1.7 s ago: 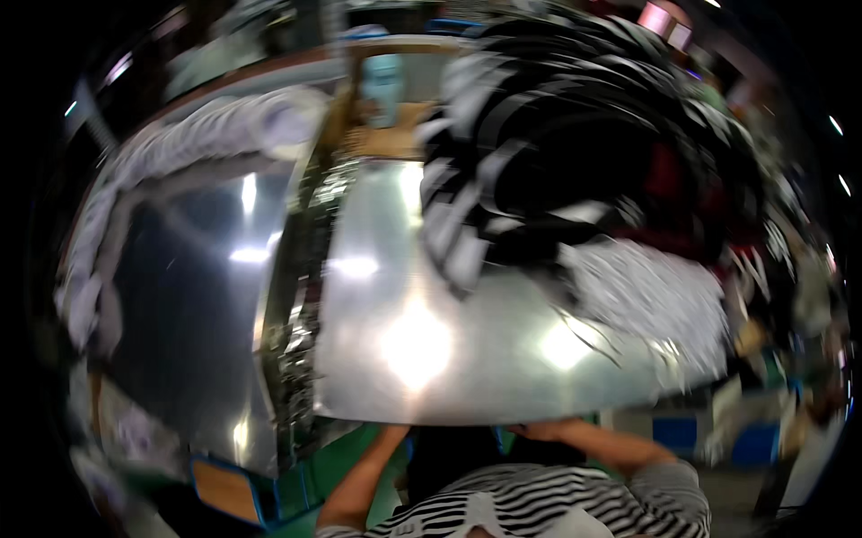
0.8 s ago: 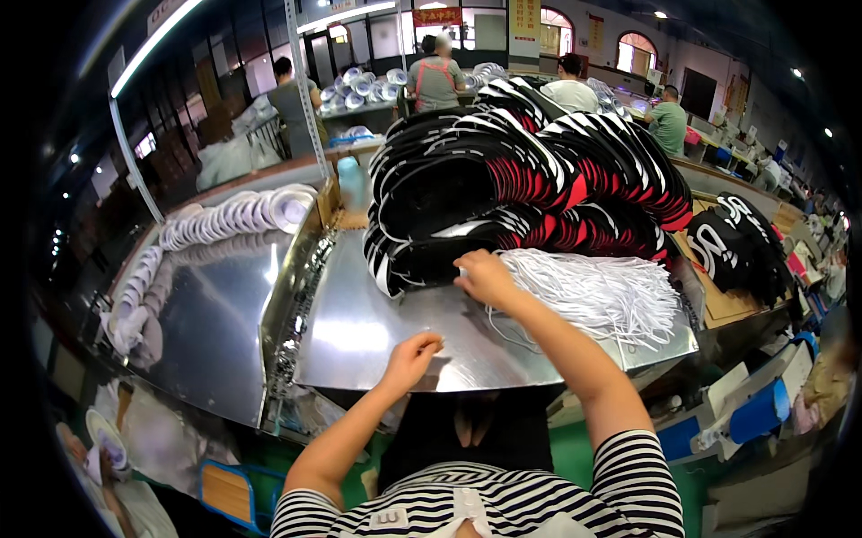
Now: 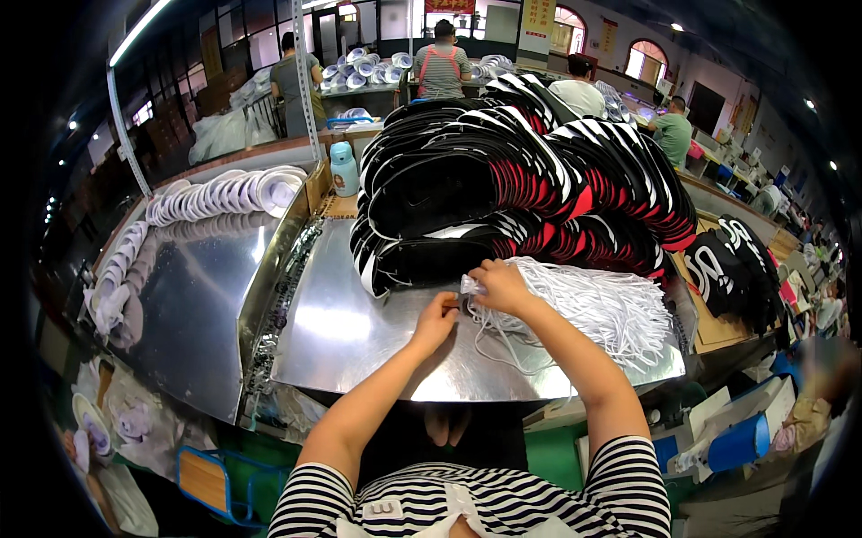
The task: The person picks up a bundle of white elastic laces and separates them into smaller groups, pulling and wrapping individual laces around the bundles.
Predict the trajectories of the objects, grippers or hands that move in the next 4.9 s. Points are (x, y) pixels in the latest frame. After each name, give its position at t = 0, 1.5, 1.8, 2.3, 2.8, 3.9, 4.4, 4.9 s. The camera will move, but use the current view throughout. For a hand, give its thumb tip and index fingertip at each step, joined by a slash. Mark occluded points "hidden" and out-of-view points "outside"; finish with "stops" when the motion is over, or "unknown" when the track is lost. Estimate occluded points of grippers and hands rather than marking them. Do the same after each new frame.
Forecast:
bundle of white laces: (572, 315) (474, 336) (210, 368) (284, 291) (307, 315) (345, 305) (302, 313) (256, 290)
bundle of white laces: (582, 299) (606, 293) (643, 326) (704, 366) (681, 367) hidden (642, 402) (571, 421)
bundle of white laces: (591, 291) (604, 273) (642, 297) (698, 340) (678, 345) hidden (666, 384) (607, 419)
left hand: (456, 311)/(456, 297) (428, 330)/(421, 302) (163, 254)/(157, 188) (289, 163)/(270, 151) (411, 347)/(405, 313) (349, 247)/(332, 229) (272, 249)/(273, 240) (233, 175)/(242, 172)
right hand: (477, 302)/(474, 274) (657, 222)/(659, 209) (815, 222)/(803, 195) (827, 266)/(817, 236) (804, 268)/(792, 238) (628, 244)/(600, 212) (752, 303)/(735, 265) (695, 408)/(711, 342)

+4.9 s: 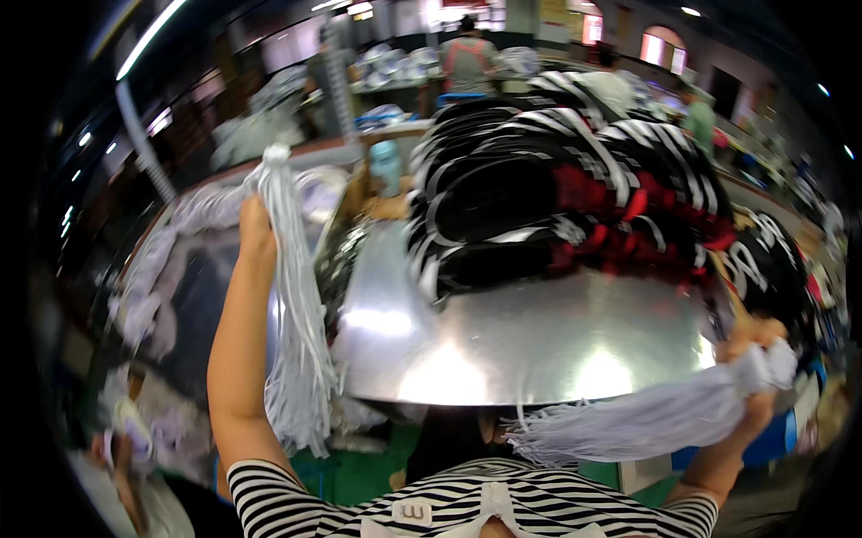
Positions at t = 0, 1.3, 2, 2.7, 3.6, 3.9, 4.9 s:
bundle of white laces: (296, 303) (352, 310) stops
bundle of white laces: (646, 420) (262, 350) (338, 302) stops
bundle of white laces: (649, 410) (614, 404) (632, 388) (602, 376) (543, 439) (536, 464) (564, 437)
left hand: (264, 185)/(273, 181) (157, 245)/(189, 226) (411, 306)/(407, 275) (575, 414)/(578, 288) (562, 459)/(559, 457) (556, 495)/(556, 490) (583, 447)/(577, 445)
right hand: (748, 401)/(758, 343) (639, 405)/(641, 351) (715, 362)/(712, 327) (583, 373)/(582, 326) (570, 431)/(574, 420) (653, 395)/(656, 393) (684, 409)/(688, 406)

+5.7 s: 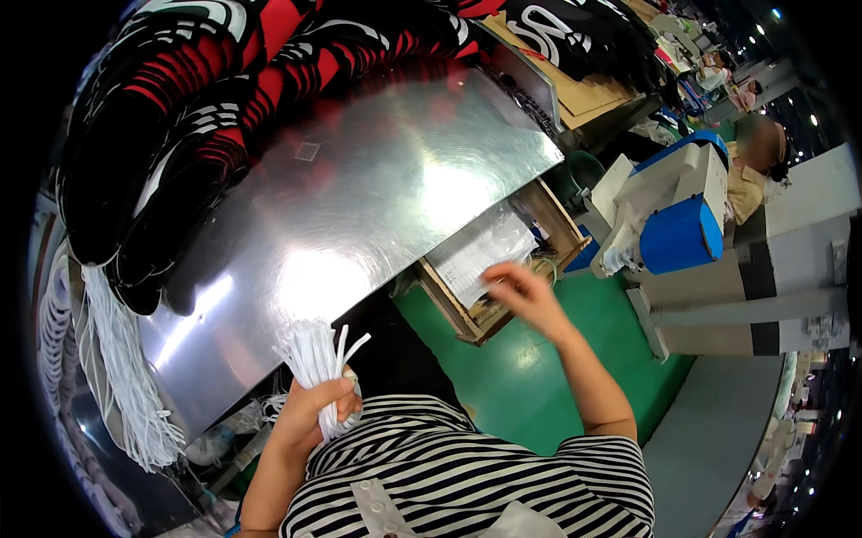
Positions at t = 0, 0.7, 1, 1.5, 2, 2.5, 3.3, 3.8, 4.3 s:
bundle of white laces: (321, 379) (347, 362) (346, 391) (301, 470) (225, 444) (298, 499) (209, 388) (269, 432) (272, 416)
left hand: (349, 382)/(351, 379) (374, 425)/(385, 383) (370, 422)/(361, 395) (290, 423)/(284, 418) (163, 458)/(151, 451) (270, 488)/(259, 490) (169, 379)/(166, 372) (253, 413)/(234, 405) (261, 392)/(244, 382)
right hand: (492, 293)/(486, 277) (321, 347)/(314, 335) (349, 366)/(311, 340) (305, 470)/(262, 455) outside (317, 479)/(296, 472) outside (286, 408)/(274, 391) (291, 411)/(287, 411)

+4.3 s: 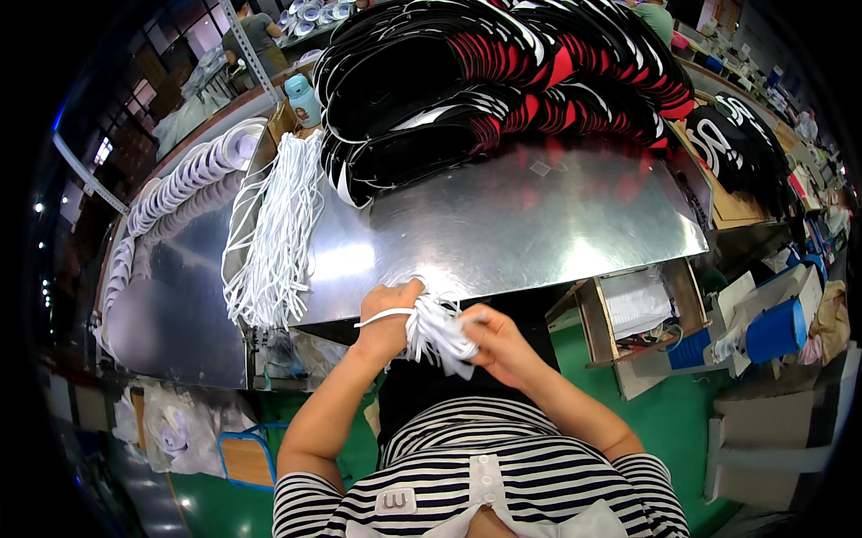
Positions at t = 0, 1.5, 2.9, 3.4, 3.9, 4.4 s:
bundle of white laces: (434, 331) (427, 282) (430, 303) (381, 244) (439, 308) (447, 314)
left hand: (429, 313)/(419, 296) (440, 260)/(435, 246) (427, 283)/(422, 272) (380, 245)/(381, 240) (442, 313)/(440, 294) (435, 299)/(427, 295)
right hand: (467, 326)/(461, 326) (474, 406)/(459, 409) (465, 335)/(450, 342) (521, 466)/(499, 463) (497, 281)/(488, 272) (515, 326)/(515, 337)

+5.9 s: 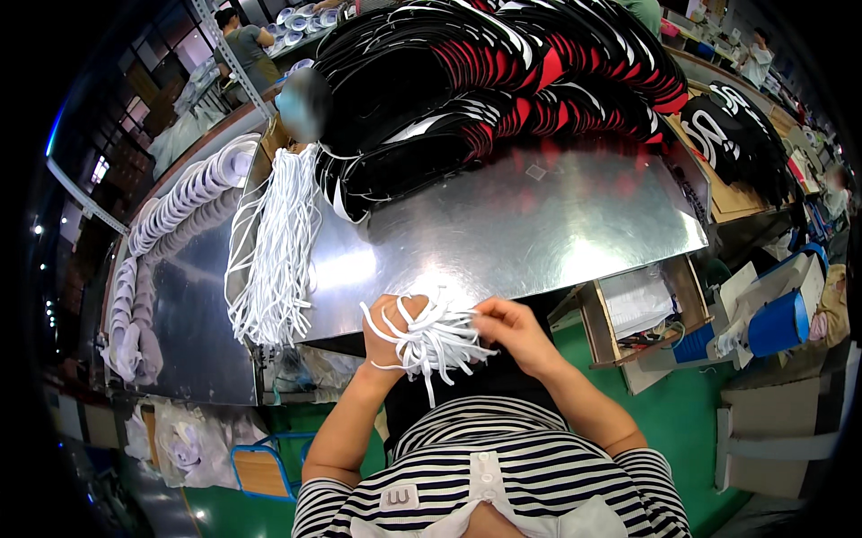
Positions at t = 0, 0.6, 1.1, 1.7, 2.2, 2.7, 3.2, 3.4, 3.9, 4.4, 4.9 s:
bundle of white laces: (434, 336) (394, 313) (422, 350) (453, 358) (443, 364) (429, 311) (418, 309) (420, 307) (431, 310) (430, 313) (429, 303)
left hand: (438, 321)/(426, 313) (398, 298)/(396, 289) (429, 336)/(424, 325) (445, 338)/(455, 319) (444, 342)/(450, 317) (436, 295)/(435, 282) (421, 280)/(434, 283) (420, 280)/(435, 283) (434, 281)/(449, 284) (428, 277)/(445, 278) (439, 281)/(452, 283)
right hand: (477, 325)/(470, 320) (480, 364)/(473, 369) (502, 296)/(489, 288) (488, 305)/(480, 305) (493, 294)/(484, 289) (483, 315)/(479, 317) (477, 282)/(474, 281) (483, 287)/(485, 272) (485, 278)/(474, 278) (520, 260)/(510, 252) (446, 344)/(438, 332)

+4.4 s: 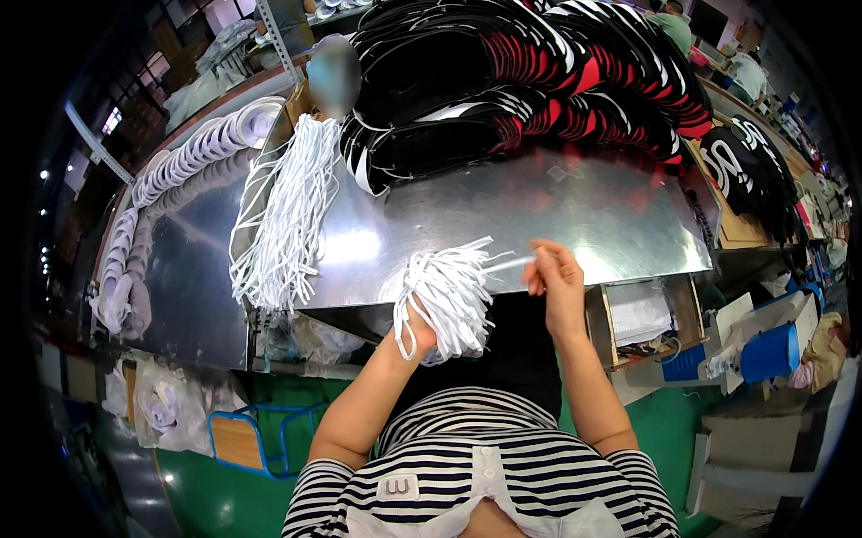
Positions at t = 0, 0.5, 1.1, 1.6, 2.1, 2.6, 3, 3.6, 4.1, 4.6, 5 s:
bundle of white laces: (444, 293) (445, 283) (457, 287) (448, 295) (452, 292) (452, 289) (446, 281) (455, 282) (474, 293) stops
left hand: (447, 257)/(465, 261) (456, 264)/(469, 267) (443, 259)/(466, 260) (440, 256)/(467, 258) (429, 256)/(453, 259) (437, 255)/(450, 265) (447, 293)/(450, 277) (461, 298)/(462, 278) (476, 286)/(473, 281) (480, 282)/(473, 277) (484, 282)/(476, 280)
right hand: (542, 253)/(532, 245) (459, 326)/(454, 311) (435, 385)/(427, 378) (510, 270)/(502, 264) (514, 271)/(507, 267) (511, 285)/(505, 278) (490, 373)/(486, 364) (505, 337)/(506, 325) (553, 322)/(546, 322) (534, 363)/(524, 360) (537, 351)/(528, 341)

